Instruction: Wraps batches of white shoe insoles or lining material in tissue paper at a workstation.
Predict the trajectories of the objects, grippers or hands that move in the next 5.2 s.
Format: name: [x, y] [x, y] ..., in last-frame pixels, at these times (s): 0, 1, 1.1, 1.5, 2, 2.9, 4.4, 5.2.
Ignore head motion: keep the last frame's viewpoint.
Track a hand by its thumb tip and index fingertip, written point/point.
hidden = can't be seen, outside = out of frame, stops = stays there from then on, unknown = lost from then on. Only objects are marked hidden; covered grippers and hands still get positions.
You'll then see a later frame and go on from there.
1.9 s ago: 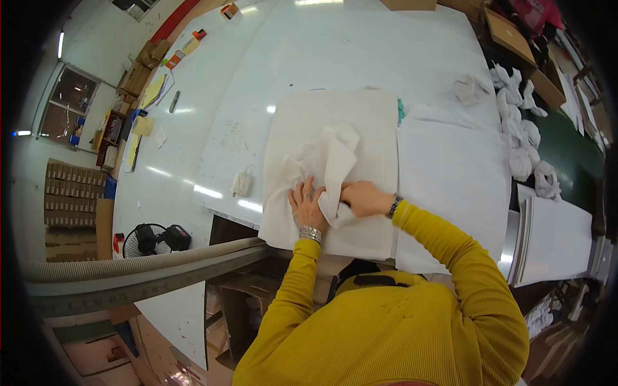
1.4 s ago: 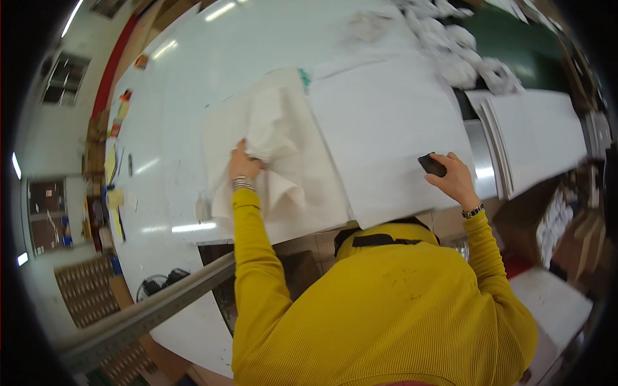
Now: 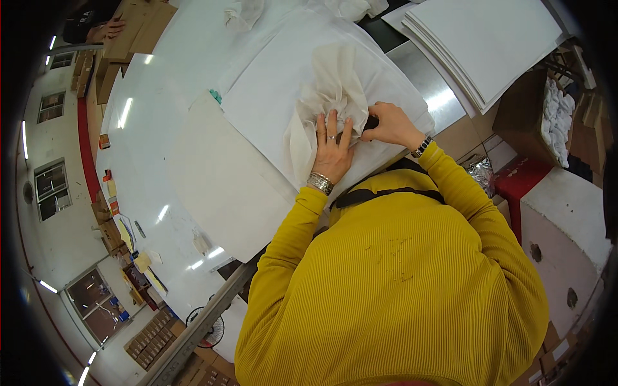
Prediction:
small black block: [371, 122] [368, 152] stops
cream tissue sheet: [330, 101] [331, 114] [331, 104] [312, 110] [317, 112] hidden hidden hidden
white wrapping sheet: [280, 96] [280, 96] [280, 96] [280, 96] [280, 96] [299, 96] [336, 112] [346, 120]
left hand: [352, 146]/[351, 119] [330, 127]/[331, 120] [324, 118]/[323, 116] [300, 105]/[301, 99] [325, 132]/[315, 109] [314, 102]/[303, 90] [303, 78]/[322, 64] [342, 101]/[351, 89]
right hand: [366, 136]/[368, 121] [338, 103]/[337, 99] [338, 100]/[335, 91] [338, 101]/[327, 89] [350, 115]/[323, 97] [316, 79]/[323, 72] [323, 107]/[306, 75] [332, 85]/[330, 72]

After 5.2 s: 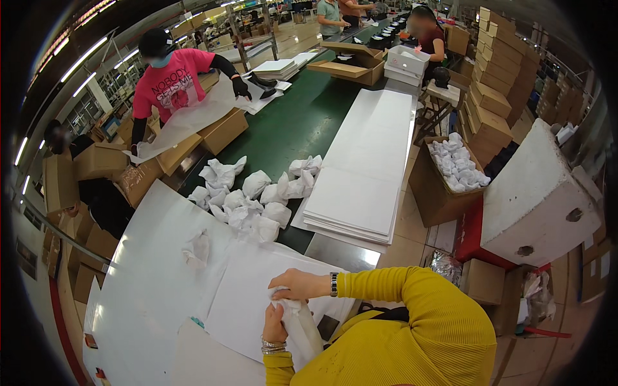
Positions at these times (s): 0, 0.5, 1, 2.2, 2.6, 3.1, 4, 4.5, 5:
small black block: [327, 327] [327, 327] [327, 327] [327, 327] [327, 327] [327, 327] [327, 326] [240, 348] [202, 369]
white wrapping sheet: [295, 318] [280, 307] [279, 289] [284, 303] [285, 293] [280, 232] hidden hidden hidden
cream tissue sheet: [212, 359] [212, 359] [212, 359] [212, 359] [212, 359] [212, 359] [212, 359] [212, 359] [234, 380]
left hand: [289, 306]/[290, 295] [262, 288]/[271, 287] [279, 298]/[275, 287] [283, 308]/[284, 293] [293, 298]/[288, 292] [292, 308]/[273, 293] [251, 385]/outside outside outside
right hand: [276, 299]/[272, 290] [289, 323]/[273, 328] [283, 304]/[274, 264] [285, 313]/[271, 292] [280, 291]/[283, 287] [287, 246]/[284, 231] [350, 316]/[325, 313] [255, 339]/[236, 332] [216, 373]/[213, 371]

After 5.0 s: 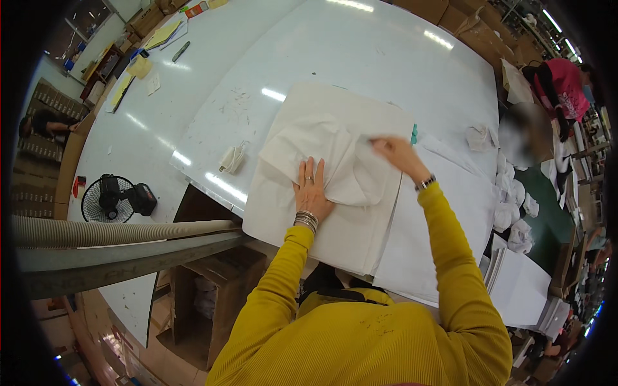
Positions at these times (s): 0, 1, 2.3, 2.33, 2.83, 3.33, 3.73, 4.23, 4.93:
small black block: [375, 143] [442, 276] [472, 264] [468, 262] [455, 252] [442, 291] [447, 270] [435, 281] [436, 283]
cream tissue sheet: [322, 162] [364, 148] [443, 227] [444, 228] [447, 227] [442, 224] [443, 231] [443, 212] [438, 215]
left hand: [336, 194]/[322, 160] [370, 160]/[361, 134] [428, 248]/[437, 250] [427, 251]/[435, 252] [439, 259]/[456, 231] [428, 245]/[441, 237] [426, 265]/[444, 247] [443, 219]/[437, 215] [433, 229]/[443, 207]
right hand: [367, 160]/[361, 151] [432, 286]/[442, 272] [459, 273]/[469, 263] [459, 267]/[469, 257] [446, 259]/[454, 246] [435, 303]/[444, 292] [442, 272]/[446, 267] [435, 283]/[441, 272] [449, 231]/[451, 211]

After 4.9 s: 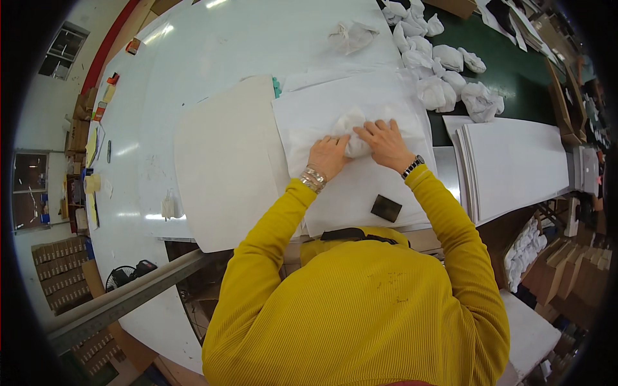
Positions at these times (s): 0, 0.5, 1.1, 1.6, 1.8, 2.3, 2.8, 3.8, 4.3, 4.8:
white wrapping sheet: [352, 164] [351, 138] [376, 105] [405, 168] [393, 172] [407, 188] [425, 147] [387, 174] [399, 200] [412, 167]
left hand: [350, 156]/[345, 130] [349, 152]/[349, 133] [357, 131]/[358, 98] [383, 156]/[389, 149] [369, 141]/[372, 137] [378, 146]/[382, 146] [389, 123]/[392, 114] [376, 161]/[378, 125] [371, 163]/[385, 172] [380, 171]/[382, 162]
right hand: [373, 146]/[359, 128] [359, 142]/[364, 130] [363, 83]/[364, 79] [397, 120]/[395, 110] [382, 141]/[378, 117] [381, 168]/[379, 140] [385, 169]/[388, 161] [382, 174]/[375, 154] [383, 203]/[390, 167] [422, 150]/[417, 139]

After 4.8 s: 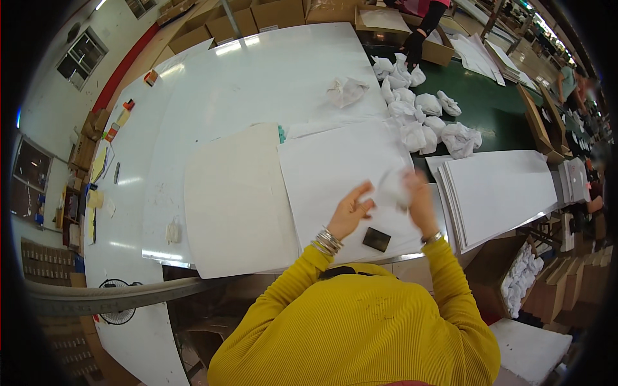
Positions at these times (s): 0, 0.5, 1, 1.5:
small black block: [377, 239] [372, 238] [235, 218] [247, 226]
cream tissue sheet: [237, 201] [237, 201] [226, 206] [223, 215]
left hand: [371, 203]/[372, 198] [246, 228]/[223, 215] [248, 228]/[211, 220] [241, 229]/[217, 216]
right hand: [406, 183]/[401, 176] [377, 251]/[375, 226] [240, 230]/[237, 216] [252, 234]/[249, 225]

